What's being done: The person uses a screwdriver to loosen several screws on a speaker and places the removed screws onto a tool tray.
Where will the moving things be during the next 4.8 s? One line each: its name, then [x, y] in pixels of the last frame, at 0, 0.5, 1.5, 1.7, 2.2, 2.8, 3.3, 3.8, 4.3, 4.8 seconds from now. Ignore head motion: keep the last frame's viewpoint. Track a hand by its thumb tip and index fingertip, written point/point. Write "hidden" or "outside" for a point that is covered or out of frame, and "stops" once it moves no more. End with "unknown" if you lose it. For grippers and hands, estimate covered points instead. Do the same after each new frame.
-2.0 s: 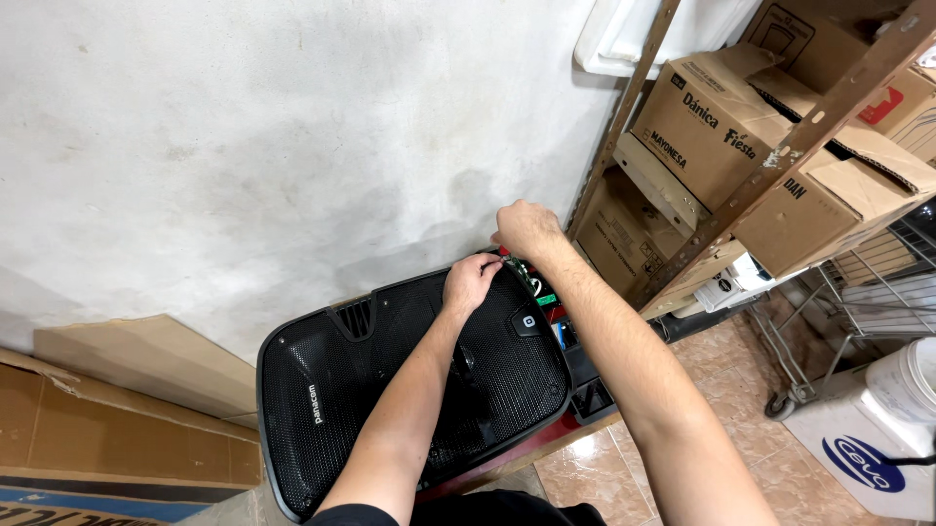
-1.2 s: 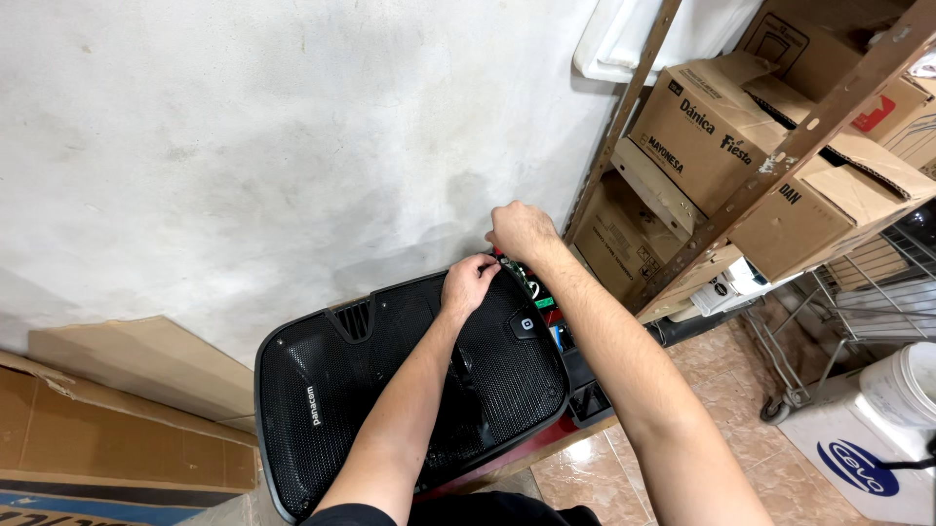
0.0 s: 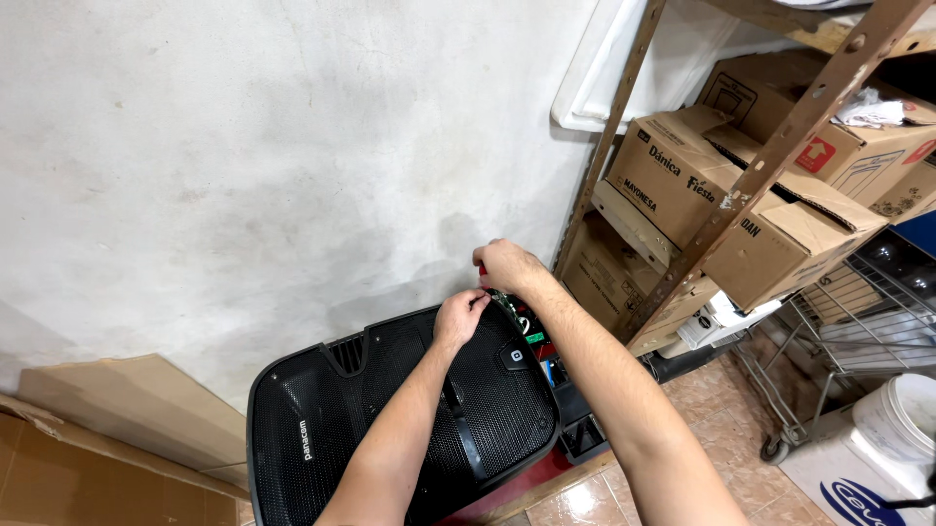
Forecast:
red and blue handled screwdriver: [483, 272] [485, 282] [484, 280] [487, 286] [486, 286] [486, 292] [500, 287] [557, 335] [588, 336] [594, 400]
small dark screw: hidden hidden hidden hidden hidden hidden hidden [498, 308] [562, 336] hidden
left hand: [488, 298]/[486, 293] [488, 298]/[489, 291] [488, 301]/[486, 298] [489, 303]/[489, 298] [487, 301]/[488, 296] [488, 303]/[489, 296] [489, 311]/[486, 308] [497, 307]/[494, 306] [561, 332]/[566, 326] [517, 387]/[497, 364]
right hand: [482, 279]/[477, 268] [486, 280]/[481, 282] [477, 288]/[486, 268] [476, 274]/[493, 270] [479, 280]/[491, 265] [482, 285]/[484, 268] [503, 281]/[502, 273] [541, 336]/[549, 316] [559, 335]/[558, 339] [577, 412]/[582, 422]

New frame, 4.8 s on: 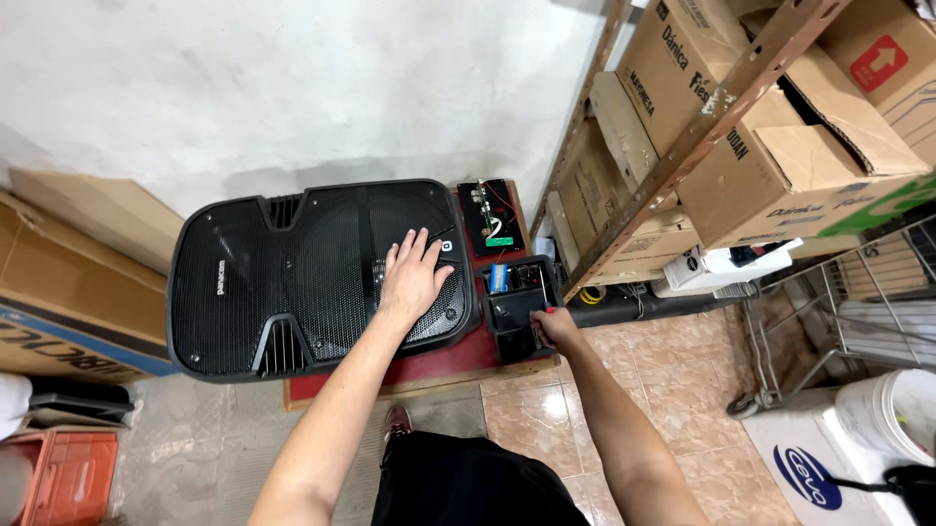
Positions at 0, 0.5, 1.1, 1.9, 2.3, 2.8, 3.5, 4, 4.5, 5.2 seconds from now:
red and blue handled screwdriver: [548, 307] [528, 271] [427, 162] [337, 169] [324, 168] [321, 167] [305, 166] [307, 164] [301, 169] [320, 172]
left hand: [452, 269]/[439, 243] [446, 272]/[436, 247] [339, 257]/[317, 230] [326, 254]/[318, 222] [328, 251]/[318, 220] [330, 251]/[320, 220] stops
right hand: [528, 314]/[531, 324] [517, 280]/[516, 277] [445, 162]/[435, 167] [334, 141]/[336, 139] [318, 116]/[322, 140] [308, 115]/[316, 141] [301, 117]/[296, 140] [285, 114]/[296, 143] [267, 143]/[305, 157] [323, 173]/[320, 165]

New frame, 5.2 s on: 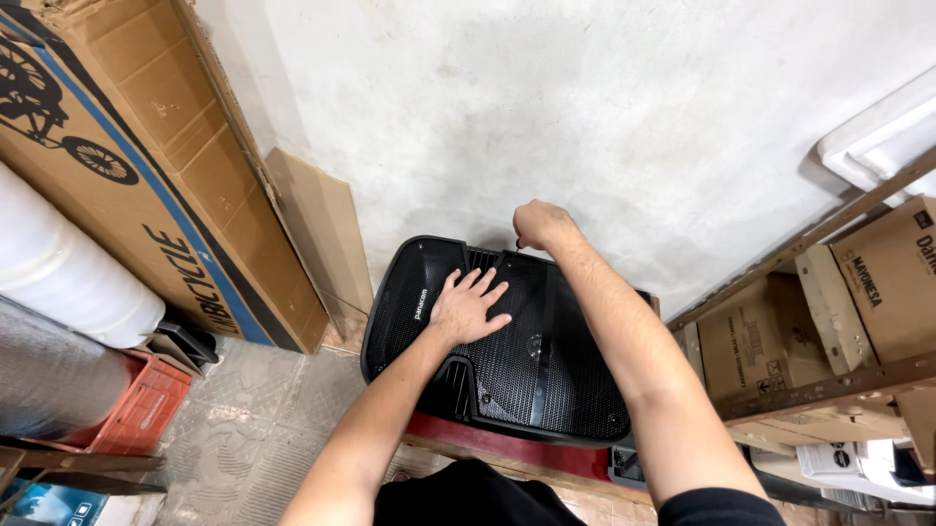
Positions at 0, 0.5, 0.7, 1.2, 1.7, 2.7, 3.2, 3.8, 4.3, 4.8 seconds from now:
red and blue handled screwdriver: [519, 243] [522, 244] [518, 246] [532, 223] [516, 234] [518, 229] [524, 232] [519, 238] [518, 232] [519, 230]
right hand: [522, 245]/[521, 237] [526, 246]/[528, 243] [517, 242]/[520, 240] [522, 218]/[532, 208] [524, 205]/[516, 214] [531, 201]/[524, 206] [537, 204]/[524, 211] [526, 197]/[519, 220] [515, 203]/[516, 212] [531, 200]/[524, 207]

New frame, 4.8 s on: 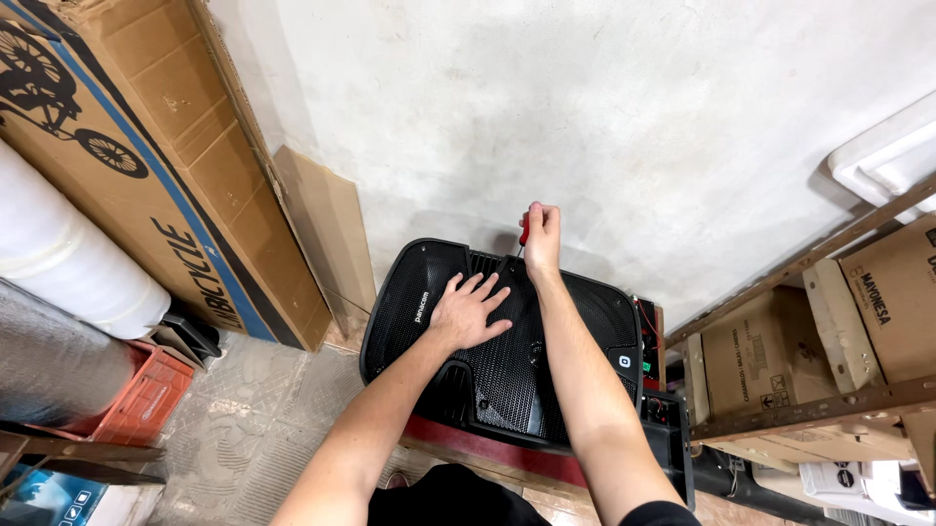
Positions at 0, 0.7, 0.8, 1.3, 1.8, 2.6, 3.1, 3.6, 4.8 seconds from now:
left hand: [511, 322]/[508, 291] [511, 322]/[508, 291] [511, 323]/[509, 291] [514, 280]/[510, 261] [531, 259]/[533, 258] stops
right hand: [538, 203]/[531, 210] [509, 229]/[520, 245] [524, 245]/[517, 247] [536, 246]/[527, 233] [519, 232]/[533, 231] [530, 246]/[535, 221] [532, 240]/[527, 237] [529, 237]/[543, 237] [527, 231]/[544, 241]

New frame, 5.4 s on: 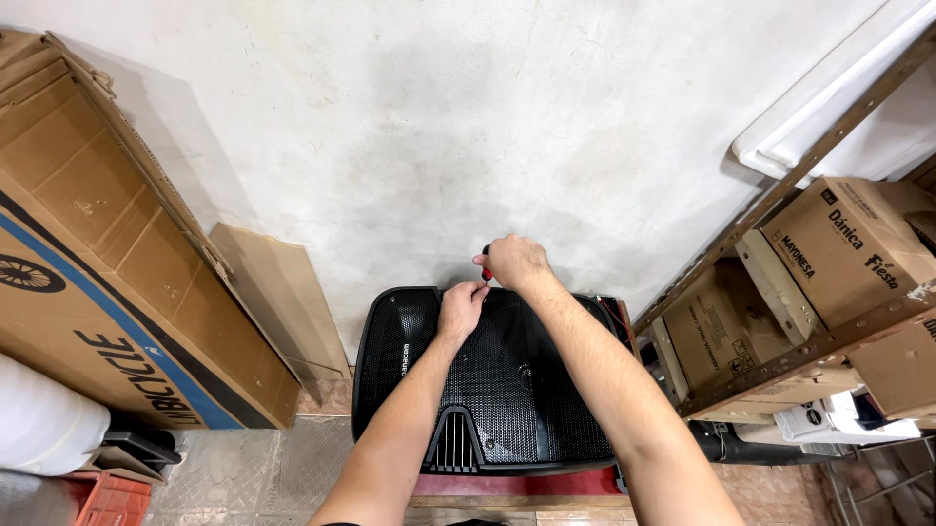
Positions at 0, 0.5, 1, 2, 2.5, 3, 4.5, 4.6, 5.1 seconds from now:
red and blue handled screwdriver: [487, 270] [488, 276] [491, 275] [490, 277] [491, 275] [489, 280] [515, 262] [525, 275] [546, 332]
left hand: [488, 287]/[488, 283] [489, 291]/[488, 285] [490, 290]/[491, 284] [491, 293]/[487, 289] [492, 294]/[488, 290] [490, 292]/[488, 288] [496, 302]/[484, 302] [498, 303]/[486, 303] [500, 309]/[504, 306]
right hand: [480, 257]/[498, 270] [481, 268]/[485, 260] [480, 265]/[495, 265] [497, 272]/[491, 285] [489, 265]/[495, 266] [478, 269]/[492, 258] [528, 263]/[536, 261] [537, 275]/[545, 277] [546, 348]/[549, 325]

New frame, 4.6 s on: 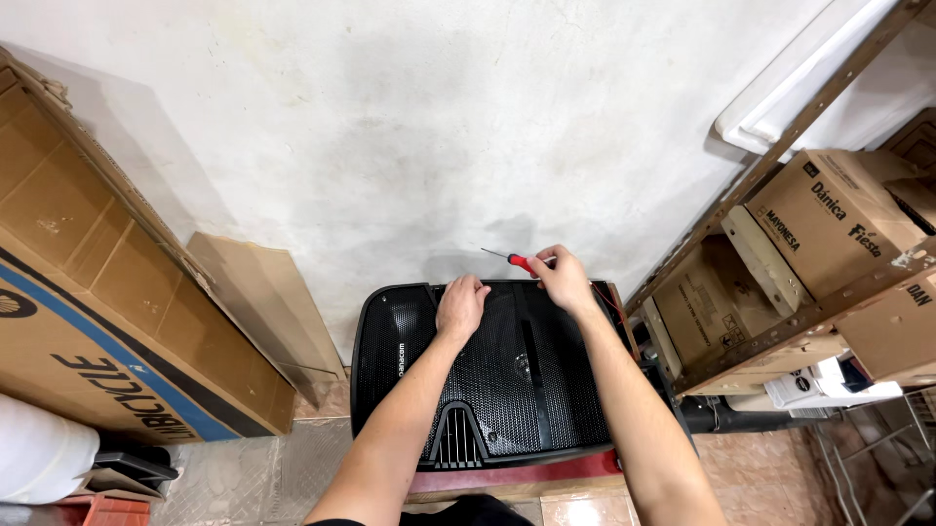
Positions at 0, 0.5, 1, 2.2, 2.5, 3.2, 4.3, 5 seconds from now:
red and blue handled screwdriver: [516, 260] [541, 314] [522, 317] [582, 362] [579, 362] [576, 361] [499, 386] [485, 389]
left hand: [491, 289]/[479, 290] [493, 295]/[497, 292] [519, 304]/[517, 308] [592, 369]/[579, 361] [587, 369]/[576, 361] [583, 365]/[576, 355] [517, 394]/[516, 365] [500, 401]/[507, 376]
right hand: [528, 259]/[536, 260] [542, 330]/[543, 307] [518, 343]/[525, 310] [658, 380]/[660, 379] [643, 433]/[641, 435] [639, 401]/[631, 398] [477, 416]/[476, 408] [467, 415]/[471, 411]

